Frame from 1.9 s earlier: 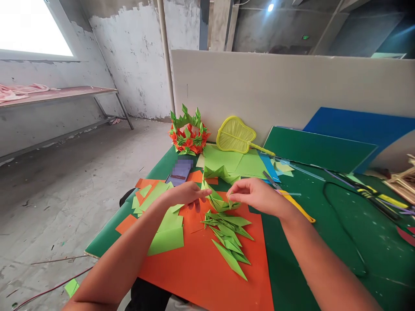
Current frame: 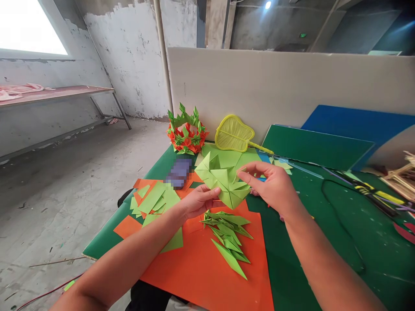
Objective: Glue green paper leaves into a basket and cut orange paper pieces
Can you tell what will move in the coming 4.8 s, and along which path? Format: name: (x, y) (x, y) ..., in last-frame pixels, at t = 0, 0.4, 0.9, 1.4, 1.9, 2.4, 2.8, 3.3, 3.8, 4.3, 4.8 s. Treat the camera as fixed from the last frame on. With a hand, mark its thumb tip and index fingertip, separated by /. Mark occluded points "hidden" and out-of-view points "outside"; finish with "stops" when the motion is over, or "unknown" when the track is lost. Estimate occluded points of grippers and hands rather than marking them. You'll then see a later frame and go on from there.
pink hot glue gun: (275, 191) (275, 191) (275, 191) (275, 191) (275, 191) (275, 191) (275, 191) (275, 191) (275, 191) (275, 191) (268, 196)
left hand: (220, 190)/(227, 189) (220, 189)/(227, 188) (220, 188)/(227, 187) (220, 188)/(227, 189) (220, 188)/(226, 188) (224, 193)/(227, 187) (226, 194)/(228, 188) (226, 195)/(230, 187) (226, 192)/(229, 188) (213, 188)/(207, 194) (214, 191)/(211, 193)
right hand: (239, 173)/(239, 174) (235, 180)/(235, 181) (233, 183)/(232, 184) (233, 183)/(231, 185) (230, 191)/(227, 173) (232, 189)/(228, 170) (232, 190)/(227, 170) (231, 192)/(225, 171) (233, 190)/(225, 166) (226, 195)/(212, 171) (272, 190)/(273, 188)

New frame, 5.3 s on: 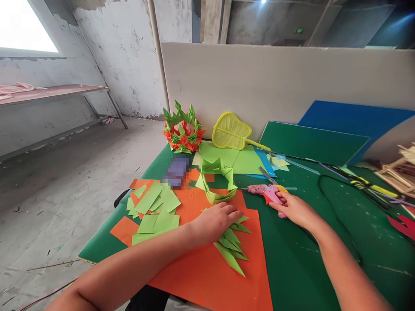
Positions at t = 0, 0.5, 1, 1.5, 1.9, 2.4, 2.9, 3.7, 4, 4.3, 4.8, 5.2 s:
pink hot glue gun: (267, 194) (277, 180) (261, 192) (262, 193) (264, 194) (264, 196) stops
folded green paper leaf: hidden (224, 196) (222, 197) (221, 197) (220, 196) (219, 194) (217, 192) (218, 188) (225, 189) (224, 187) (217, 186) (215, 187)
left hand: (226, 226)/(244, 216) (229, 191)/(227, 190) (226, 191)/(224, 186) (225, 188)/(223, 184) (223, 187)/(222, 184) (222, 186)/(221, 183) (220, 183)/(219, 179) (218, 183)/(214, 180) (224, 190)/(215, 186) (216, 182)/(214, 180) (211, 200)/(215, 181) (213, 199)/(216, 181)
right hand: (268, 201)/(271, 199) (276, 194)/(275, 186) (257, 205)/(262, 197) (262, 203)/(268, 205) (265, 204)/(271, 207) (268, 205)/(270, 208) (265, 207)/(267, 201) (268, 193)/(275, 200) (235, 190)/(231, 184) (227, 179)/(227, 181) (222, 181)/(219, 181) (219, 185)/(216, 185)

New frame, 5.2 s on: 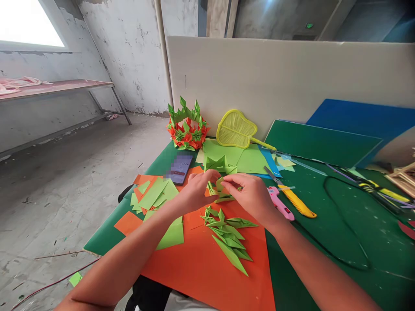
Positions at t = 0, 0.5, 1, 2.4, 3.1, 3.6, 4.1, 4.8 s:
left hand: (217, 196)/(221, 179) (217, 195)/(220, 181) (215, 194)/(219, 181) (218, 193)/(220, 179) (216, 194)/(217, 187) (217, 193)/(217, 188) (217, 194)/(218, 189) (216, 189)/(218, 182)
right hand: (224, 183)/(221, 183) (222, 186)/(219, 186) (221, 187)/(218, 188) (224, 194)/(220, 188) (223, 192)/(225, 192) (224, 189)/(223, 189) (222, 189)/(223, 190) (225, 187)/(226, 182)

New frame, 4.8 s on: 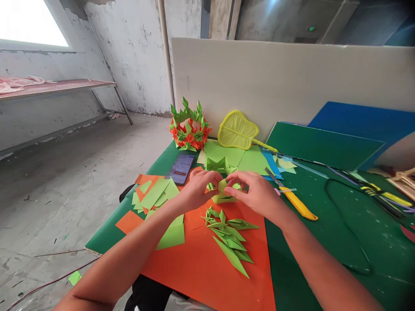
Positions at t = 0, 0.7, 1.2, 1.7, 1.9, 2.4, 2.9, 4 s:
pink hot glue gun: (278, 193) (278, 193) (270, 198) (276, 188) (279, 183) (268, 186) (260, 190) (264, 190)
folded green paper leaf: hidden hidden hidden (222, 217) (224, 215) (228, 208) (228, 206) (226, 201)
left hand: (218, 190)/(220, 183) (212, 180)/(216, 173) (210, 181)/(218, 173) (212, 200)/(222, 204) (220, 217)/(230, 227) (226, 207)/(232, 208) (228, 200)/(226, 205) (226, 195)/(223, 199)
right hand: (227, 188)/(228, 183) (276, 192)/(282, 199) (273, 204)/(279, 206) unknown

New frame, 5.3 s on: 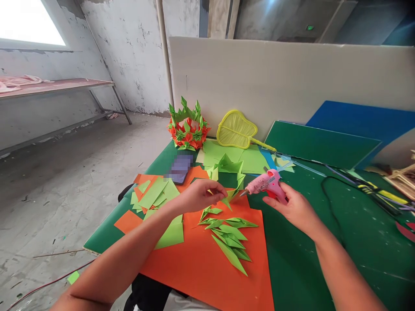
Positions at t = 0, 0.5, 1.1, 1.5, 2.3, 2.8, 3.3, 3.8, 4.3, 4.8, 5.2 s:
pink hot glue gun: (266, 184) (264, 190) (274, 186) (271, 192) (279, 190) stops
folded green paper leaf: (226, 200) (228, 200) (227, 198) (227, 200) (227, 193) (227, 196) (228, 196) (232, 185) (243, 180) (232, 186) (230, 186)
left hand: (223, 196)/(225, 198) (224, 197)/(223, 195) (226, 195)/(224, 194) (226, 196)/(224, 194) (225, 190)/(224, 186) (213, 186)/(208, 197) (212, 190)/(206, 198) (215, 178)/(216, 182) (220, 182)/(217, 182) (222, 185)/(219, 184) (222, 185)/(220, 184)
right hand: (264, 197)/(271, 195) (264, 202)/(272, 199) (275, 195)/(281, 193) (273, 199)/(278, 195) (225, 189)/(220, 181) (228, 190)/(225, 189) (231, 192)/(230, 194) (238, 177)/(239, 178) (243, 168)/(244, 166) (235, 175)/(234, 174) (234, 177)/(233, 176)

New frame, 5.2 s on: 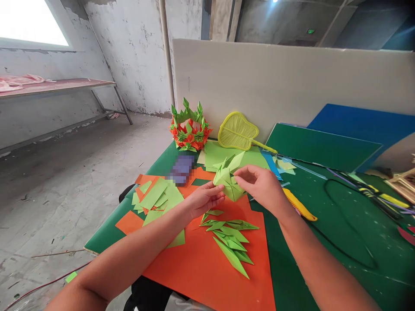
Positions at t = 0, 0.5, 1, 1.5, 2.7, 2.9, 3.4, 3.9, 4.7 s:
pink hot glue gun: (284, 193) (284, 193) (284, 193) (284, 193) (284, 193) (284, 193) (284, 193) (284, 193) (272, 195)
right hand: (236, 179)/(235, 178) (237, 180)/(236, 180) (232, 188)/(232, 175) (233, 188)/(230, 175) (235, 179)/(238, 165) (235, 179)/(238, 165) (234, 180)/(237, 163) (233, 186)/(235, 161) (275, 197)/(279, 194)

